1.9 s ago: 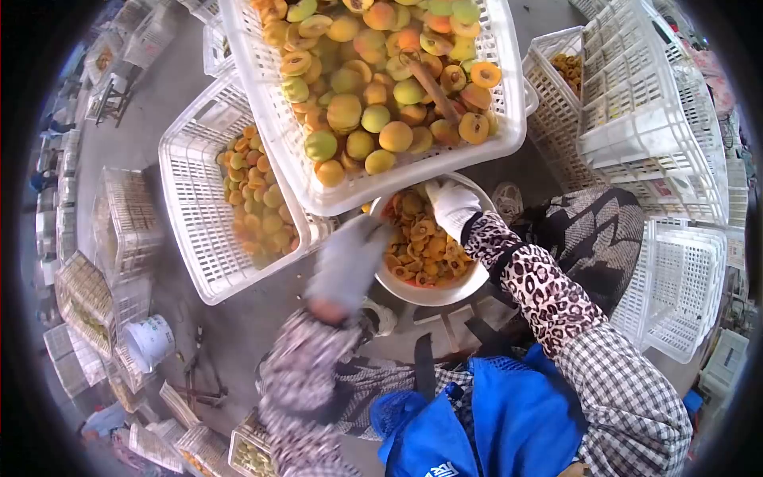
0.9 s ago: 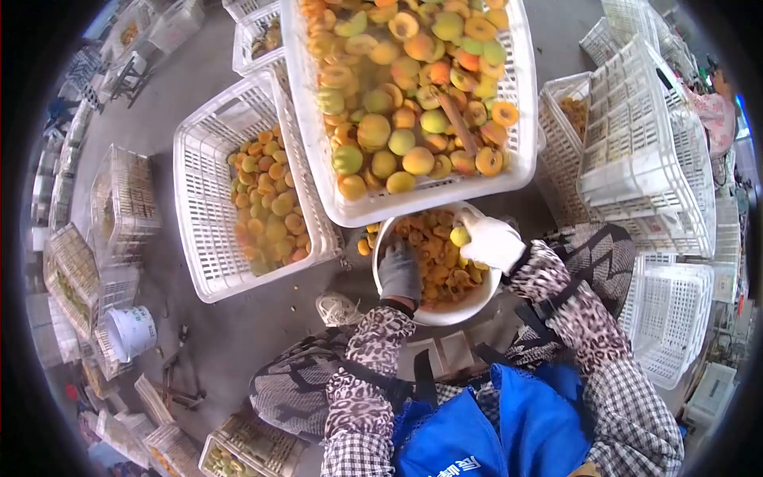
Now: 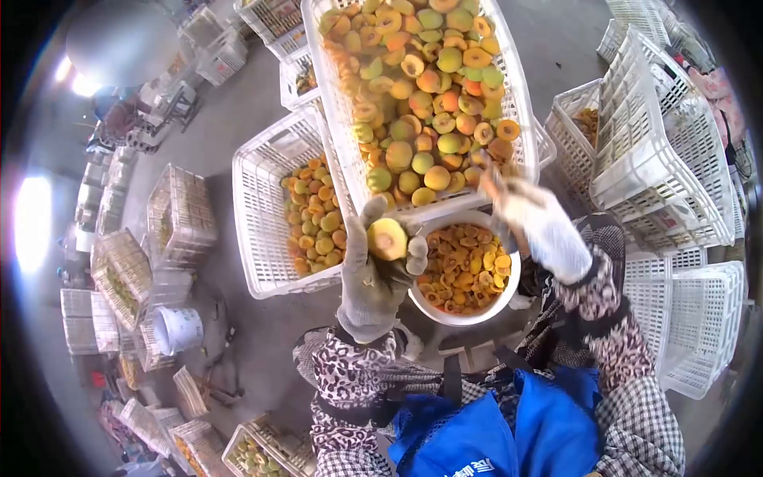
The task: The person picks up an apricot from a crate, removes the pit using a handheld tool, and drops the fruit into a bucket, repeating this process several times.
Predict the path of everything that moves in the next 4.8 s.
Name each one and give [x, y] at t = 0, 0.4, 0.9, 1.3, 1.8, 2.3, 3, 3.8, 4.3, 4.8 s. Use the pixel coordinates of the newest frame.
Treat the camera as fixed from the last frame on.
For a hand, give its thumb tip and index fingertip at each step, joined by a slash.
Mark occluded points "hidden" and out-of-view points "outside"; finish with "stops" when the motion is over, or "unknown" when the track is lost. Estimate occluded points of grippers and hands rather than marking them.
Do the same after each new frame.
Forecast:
wooden-handled pitting tool: [492, 187] [452, 254] [432, 257] [420, 270] [419, 277] [428, 281] [456, 271] [484, 261] [439, 255] [527, 228]
yellow-green apricot half: [386, 238] [422, 212] [425, 230] [412, 244] [414, 252] [430, 249] hidden hidden hidden hidden
orange apricot half: hidden hidden hidden hidden hidden hidden hidden [394, 184] [363, 227] hidden
left hand: [351, 224]/[388, 203] [396, 215]/[411, 192] [396, 209]/[428, 204] [372, 219]/[410, 224] [398, 224]/[423, 240] [414, 225]/[431, 238] [329, 215]/[335, 223] [374, 201]/[385, 182] [342, 211]/[353, 202] [409, 167]/[415, 143]
right hand: [497, 205]/[489, 192] [458, 271]/[462, 240] [442, 273]/[455, 258] [429, 297]/[433, 282] [434, 301]/[439, 286] [433, 297]/[435, 305] [474, 297]/[474, 292] [487, 274]/[484, 260] [445, 270]/[452, 256] [523, 239]/[526, 232]

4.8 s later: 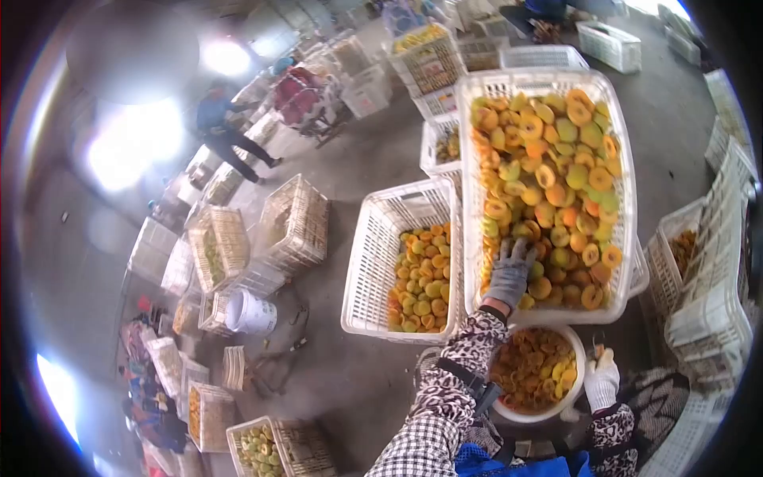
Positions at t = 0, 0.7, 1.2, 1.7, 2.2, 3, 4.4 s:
wooden-handled pitting tool: [598, 352] [583, 376] [609, 350] [542, 358] [499, 338] [497, 346] [533, 351]
orange apricot half: hidden hidden hidden [473, 277] [477, 308] [491, 325] hidden
left hand: [520, 270]/[530, 249] [455, 275]/[462, 260] [539, 291]/[550, 282] [472, 285]/[476, 264] [459, 294]/[481, 286] [477, 291]/[492, 312] [528, 289]/[545, 291]
right hand: [591, 362]/[596, 355] [573, 372]/[570, 375] [599, 356]/[599, 356] [536, 371]/[534, 360] [495, 357]/[509, 344] [493, 363]/[499, 365] [529, 369]/[539, 358]

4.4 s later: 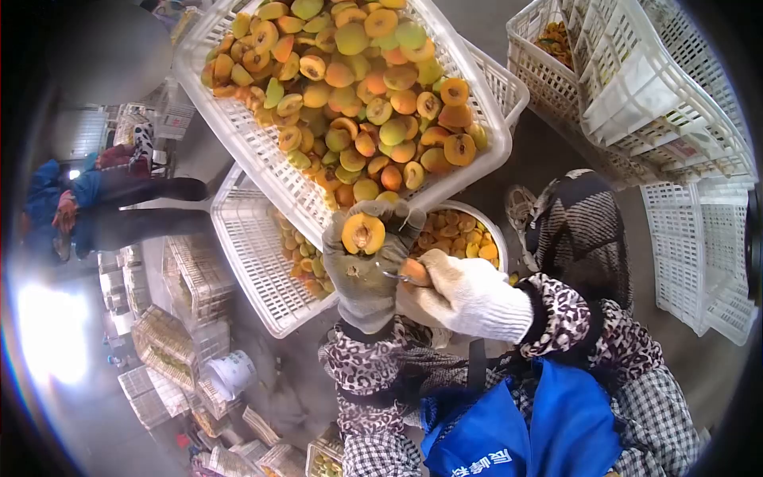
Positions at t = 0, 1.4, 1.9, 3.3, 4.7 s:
wooden-handled pitting tool: [411, 272] [391, 288] [392, 289] [407, 262] [384, 289]
orange apricot half: [362, 234] [367, 273] [372, 273] hidden hidden
orange apricot half: hidden hidden hidden [360, 229] [362, 271]
left hand: [340, 217]/[368, 201] [336, 240]/[372, 257] [349, 243]/[376, 254] [329, 228]/[360, 208] [332, 250]/[363, 249]
right hand: [419, 298]/[426, 274] [394, 313]/[407, 305] [402, 321]/[405, 324] [416, 286]/[416, 264] [390, 321]/[398, 325]

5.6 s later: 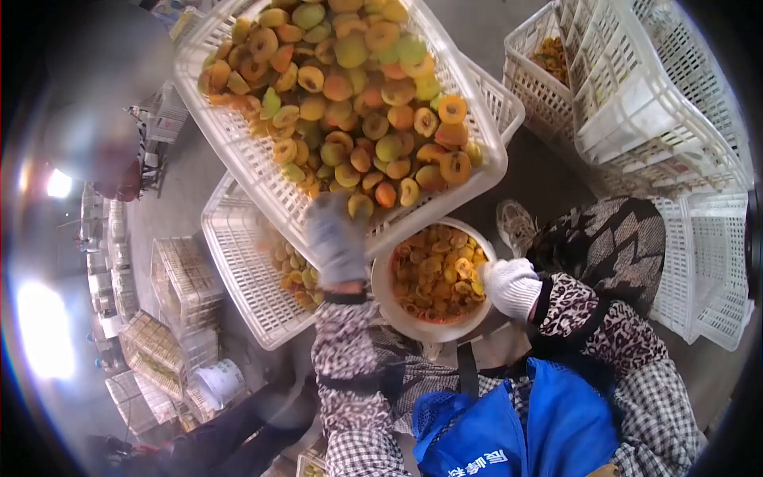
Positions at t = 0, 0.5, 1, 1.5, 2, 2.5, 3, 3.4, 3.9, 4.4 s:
wooden-handled pitting tool: [412, 312] [416, 278] [375, 295] [376, 305] [378, 314] [415, 290] [445, 270] [393, 294] [386, 308] [392, 322]
orange apricot half: hidden [343, 242] [344, 288] [350, 289] [356, 295] hidden hidden hidden hidden hidden
orange apricot half: hidden hidden hidden hidden hidden hidden [357, 237] [363, 286] [359, 303] [362, 306]
left hand: [356, 209]/[344, 199] [321, 239]/[337, 219] [301, 275]/[336, 267] [309, 273]/[338, 269] [320, 267]/[350, 275] [299, 244]/[296, 246] [345, 230]/[352, 219] [322, 267]/[362, 264] [328, 276]/[355, 272] [324, 280]/[364, 294]
right hand: [487, 291]/[490, 280] [423, 301]/[434, 280] [382, 318]/[393, 300] [380, 328]/[386, 314] [389, 342]/[394, 345] [484, 288]/[483, 280] [455, 293]/[463, 277] [403, 316]/[416, 299] [400, 328]/[410, 313] [403, 351]/[405, 353]

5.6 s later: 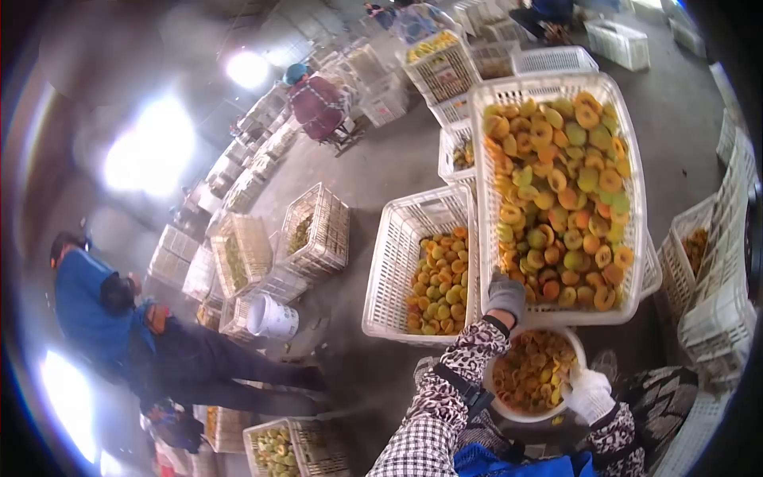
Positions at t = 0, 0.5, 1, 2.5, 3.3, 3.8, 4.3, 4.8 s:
wooden-handled pitting tool: hidden [575, 322] [545, 334] [533, 354] [563, 383] [536, 347] [519, 347] [523, 357]
apricot half with dark pit: hidden [561, 327] [513, 309] [526, 336] hidden hidden hidden hidden
blemished orange apricot half: hidden hidden hidden hidden hidden [534, 321] [512, 331] [522, 332]
left hand: [515, 293]/[509, 288] [552, 344]/[558, 327] [510, 301]/[520, 289] [531, 308]/[539, 325] [537, 290]/[521, 284] [527, 294]/[545, 305] [519, 316]/[521, 307] [517, 302]/[529, 321]
right hand: [563, 385]/[570, 378] [566, 336]/[558, 334] [540, 347]/[549, 340] [525, 377]/[526, 380] [569, 390]/[575, 384] [535, 363]/[546, 359] [520, 367]/[535, 357] [522, 375]/[521, 374]

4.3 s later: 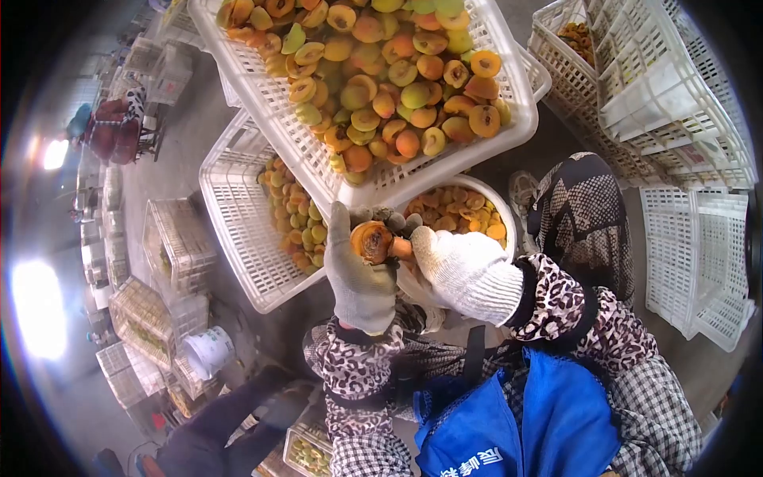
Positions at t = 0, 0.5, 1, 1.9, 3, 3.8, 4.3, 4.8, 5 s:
wooden-handled pitting tool: [399, 248] [412, 260] [424, 241] [421, 258] hidden [438, 434] [479, 446] [458, 455] [457, 451]
blemished orange apricot half: [371, 242] [385, 235] [399, 230] [402, 238] hidden hidden hidden hidden hidden
left hand: [363, 219]/[364, 200] [350, 200]/[387, 211] [415, 230]/[389, 188] [376, 198]/[404, 213] [298, 204]/[287, 213] [401, 411]/[403, 403] [449, 434]/[438, 427] [477, 450]/[445, 455] [465, 450]/[443, 449]
right hand: [418, 273]/[430, 248] [424, 289]/[426, 281] [444, 259]/[452, 241] [426, 286]/[439, 270] [503, 242]/[503, 234] [447, 429]/[426, 431] [492, 460]/[490, 447] [468, 464]/[462, 448] [467, 464]/[460, 444]

